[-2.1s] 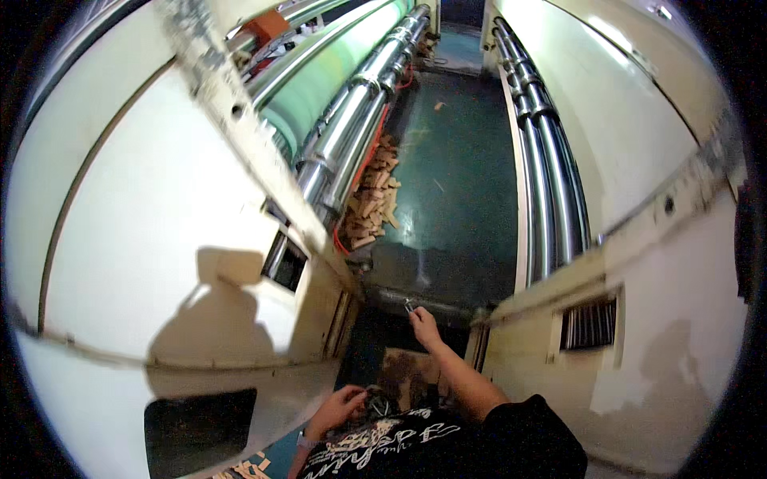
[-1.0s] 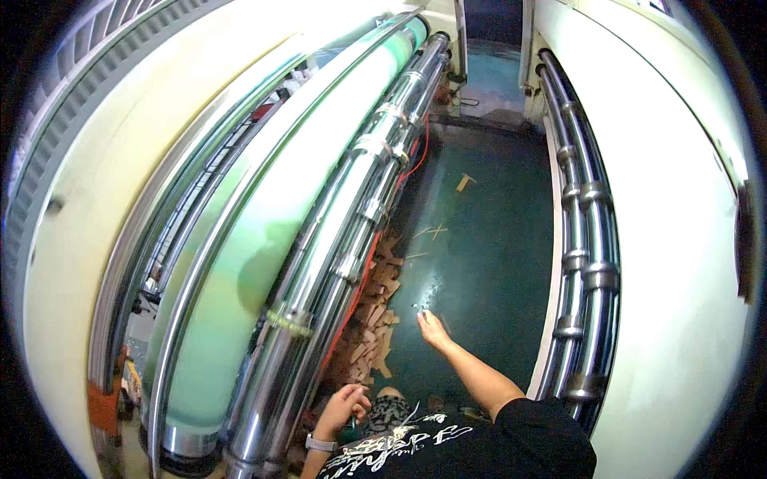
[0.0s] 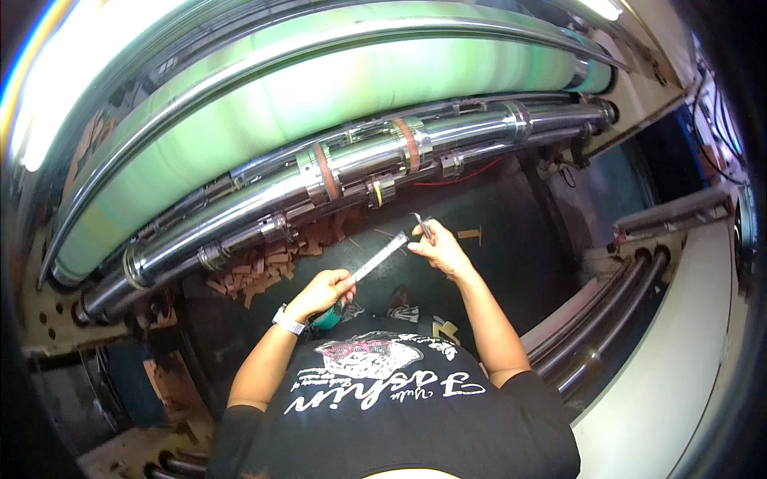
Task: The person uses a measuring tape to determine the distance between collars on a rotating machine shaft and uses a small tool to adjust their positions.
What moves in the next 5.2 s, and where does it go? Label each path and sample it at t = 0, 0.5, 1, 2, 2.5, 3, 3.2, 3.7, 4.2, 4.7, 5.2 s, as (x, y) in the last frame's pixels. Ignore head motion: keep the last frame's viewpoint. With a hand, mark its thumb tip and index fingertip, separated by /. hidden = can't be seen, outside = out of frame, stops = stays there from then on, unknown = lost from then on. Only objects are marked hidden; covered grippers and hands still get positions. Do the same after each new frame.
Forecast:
green tape measure: (326, 319) (328, 304) (351, 290) (511, 366) (464, 382) (363, 313) (370, 289) (397, 267) (383, 277) (370, 287) (367, 288)
silver hex key: (423, 228) (435, 218) (383, 255) (444, 195) (436, 206) (444, 208) (441, 204) (418, 218) (401, 198) stops
black hex key: hidden hidden (375, 240) hidden hidden hidden (456, 221) (415, 221) (400, 241) (374, 236) hidden
left hand: (354, 279)/(352, 292) (325, 250)/(337, 257) (342, 233)/(348, 228) outside/(577, 469) outside (349, 250)/(367, 216) (388, 227)/(394, 225) (416, 212)/(410, 215) (390, 239)/(386, 247) (377, 243)/(374, 250) (375, 246)/(371, 253)
right hand: (411, 243)/(419, 238) (437, 221)/(431, 227) (367, 251)/(362, 269) (438, 189)/(431, 200) (429, 201)/(424, 213) (435, 191)/(436, 195) (436, 184)/(434, 193) (425, 211)/(421, 220) (409, 166)/(406, 164) (413, 168)/(409, 166) (407, 170)/(402, 169)

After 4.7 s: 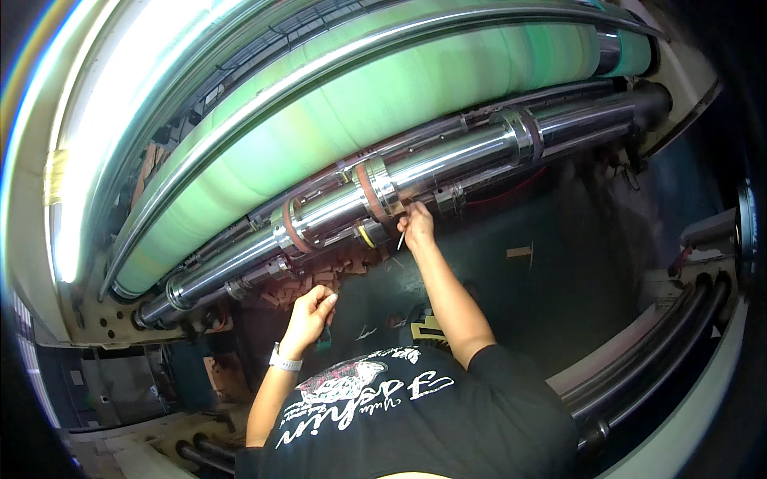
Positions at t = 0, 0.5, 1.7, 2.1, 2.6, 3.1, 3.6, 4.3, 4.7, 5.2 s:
green tape measure: (324, 339) (321, 340) (315, 336) (300, 339) (313, 327) hidden hidden hidden hidden hidden
silver hex key: (403, 236) (399, 234) (383, 240) (373, 233) (352, 316) hidden hidden hidden hidden hidden
steel shaft collar with orange band: (376, 189) (376, 189) (376, 189) (376, 189) (376, 189) (376, 189) (343, 198) stops
left hand: (335, 299)/(334, 304) (335, 300)/(333, 306) (333, 298)/(333, 303) (313, 301)/(312, 307) (330, 288)/(333, 296) (349, 238)/(334, 214) (345, 220)/(331, 172) stops
right hand: (410, 204)/(406, 201) (405, 206)/(401, 204) (411, 211)/(412, 211) (395, 214)/(391, 218) (377, 237)/(375, 247) (362, 234)/(369, 213) (359, 215)/(339, 169) (359, 221)/(342, 176) (359, 218)/(343, 173) (360, 210)/(352, 175)

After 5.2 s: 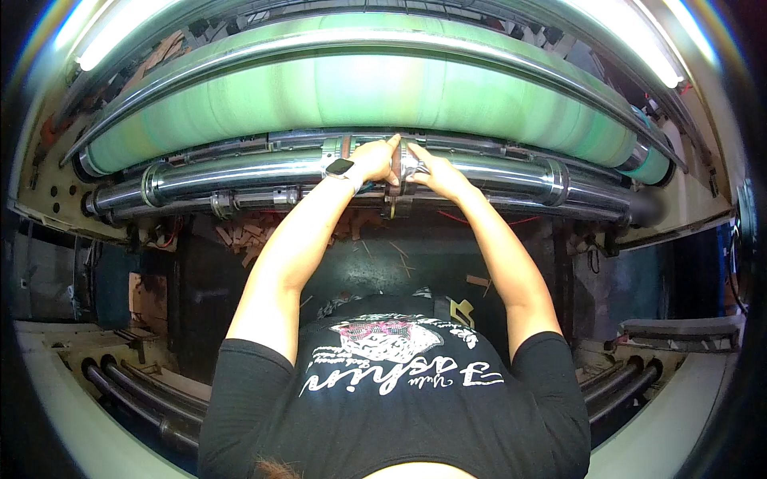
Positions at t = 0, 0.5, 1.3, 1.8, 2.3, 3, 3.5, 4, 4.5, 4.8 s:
silver hex key: hidden (441, 225) (441, 245) (430, 209) (409, 191) (404, 195) (415, 194) (413, 189) (461, 217) (463, 209)
short steel ruler: hidden (460, 256) (438, 225) (429, 197) (456, 174) (443, 151) hidden hidden hidden hidden
left hand: (392, 184)/(396, 134) (392, 185)/(395, 134) (394, 186)/(396, 134) (390, 185)/(392, 136) (392, 186)/(395, 135) (392, 187)/(395, 136) (390, 179)/(394, 135) (390, 181)/(391, 138) (382, 204)/(384, 172) (358, 242)/(355, 222)
right hand: (410, 178)/(416, 145) (439, 224)/(437, 230) (441, 226)/(434, 233) (431, 220)/(431, 222) (422, 191)/(421, 189) (418, 187)/(419, 185) (408, 201)/(400, 210) (413, 192)/(399, 202) (461, 217)/(451, 224) (461, 205)/(456, 213)

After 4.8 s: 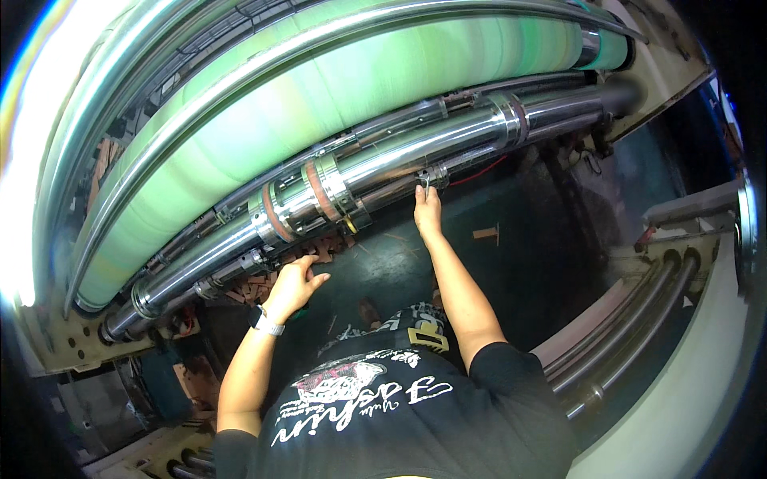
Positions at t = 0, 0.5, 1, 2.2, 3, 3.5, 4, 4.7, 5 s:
green tape measure: hidden (305, 312) (304, 314) (319, 328) (317, 326) (315, 321) (309, 322) (317, 333) (325, 323)
silver hex key: (427, 187) (415, 205) (407, 204) (424, 217) (438, 195) (425, 190) (405, 201) (422, 207) (414, 203)
left hand: (326, 278)/(317, 258) (337, 279)/(328, 261) (337, 284)/(328, 267) (339, 291)/(331, 279) (340, 291)/(332, 279) (343, 286)/(334, 275) (335, 289)/(327, 278) (342, 297)/(334, 286) (352, 288)/(342, 276)
right hand: (422, 184)/(421, 193) (423, 183)/(411, 191) (426, 178)/(414, 185) (436, 189)/(424, 193) (441, 194)/(430, 203) (428, 179)/(424, 184) (420, 175)/(418, 178) stops

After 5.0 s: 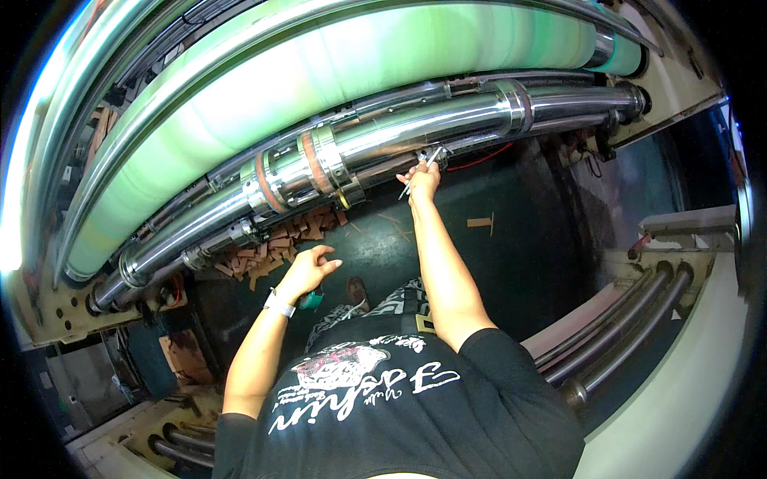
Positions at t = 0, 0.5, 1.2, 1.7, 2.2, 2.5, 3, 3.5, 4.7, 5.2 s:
green tape measure: (310, 299) (304, 302) (299, 296) (301, 289) (298, 289) (310, 289) (303, 293) hidden (358, 280) (350, 300)
silver hex key: (409, 183) (390, 168) (395, 175) (405, 180) stops
short steel ruler: (433, 156) (425, 154) (432, 157) (445, 161) (460, 166) (456, 263) (456, 277) (456, 293) (457, 312) hidden
left hand: (339, 265)/(330, 252) (331, 266)/(323, 255) (326, 259)/(319, 248) (330, 253)/(322, 242) (328, 253)/(322, 243) (341, 254)/(334, 245) (331, 253)/(325, 244) (375, 323)/(385, 314) (406, 302)/(403, 299) (388, 261)/(384, 260)
right hand: (420, 157)/(418, 160) (409, 153)/(412, 149) (417, 159)/(413, 160) (420, 158)/(417, 162) (450, 171)/(443, 173) (438, 286)/(435, 285) (424, 302)/(414, 292) (428, 299)/(423, 301) (432, 318)/(426, 308) (420, 289)/(399, 263)

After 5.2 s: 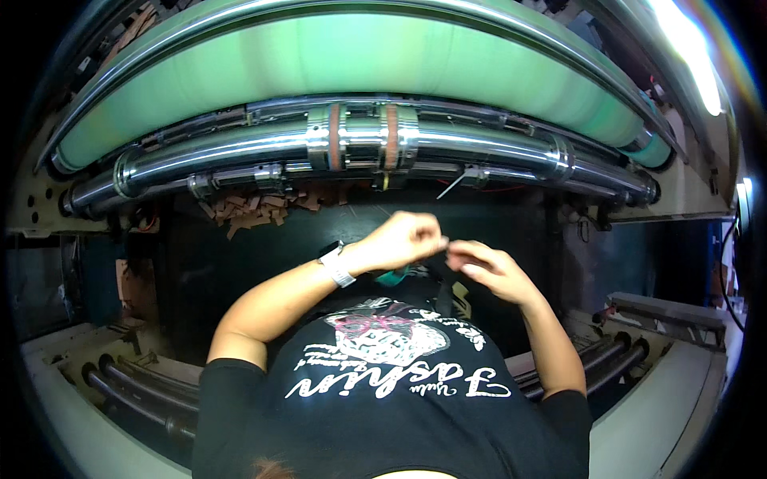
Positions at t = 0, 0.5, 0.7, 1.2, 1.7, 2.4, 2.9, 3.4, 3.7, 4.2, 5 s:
green tape measure: (389, 278) (372, 266) (361, 269) (458, 254) (401, 232) (360, 194) (420, 203) (458, 192) (451, 185) (447, 180) (431, 231)
left hand: (442, 252)/(434, 250) (361, 257)/(358, 251) (355, 268)/(347, 263) (124, 256)/(130, 253) (242, 222)/(248, 223) (188, 191)/(193, 189) (191, 193)/(196, 191) (183, 187)/(190, 185) (184, 186)/(189, 183) (185, 187)/(190, 188) (193, 195)/(198, 194)
right hand: (459, 286)/(443, 257) (368, 286)/(364, 255) (357, 286)/(354, 268) (463, 249)/(467, 252) (386, 220)/(388, 219) (349, 192)/(355, 195) (411, 197)/(420, 199) (451, 189)/(457, 189) (445, 183)/(451, 182) (445, 177)/(446, 174) (411, 204)/(426, 200)

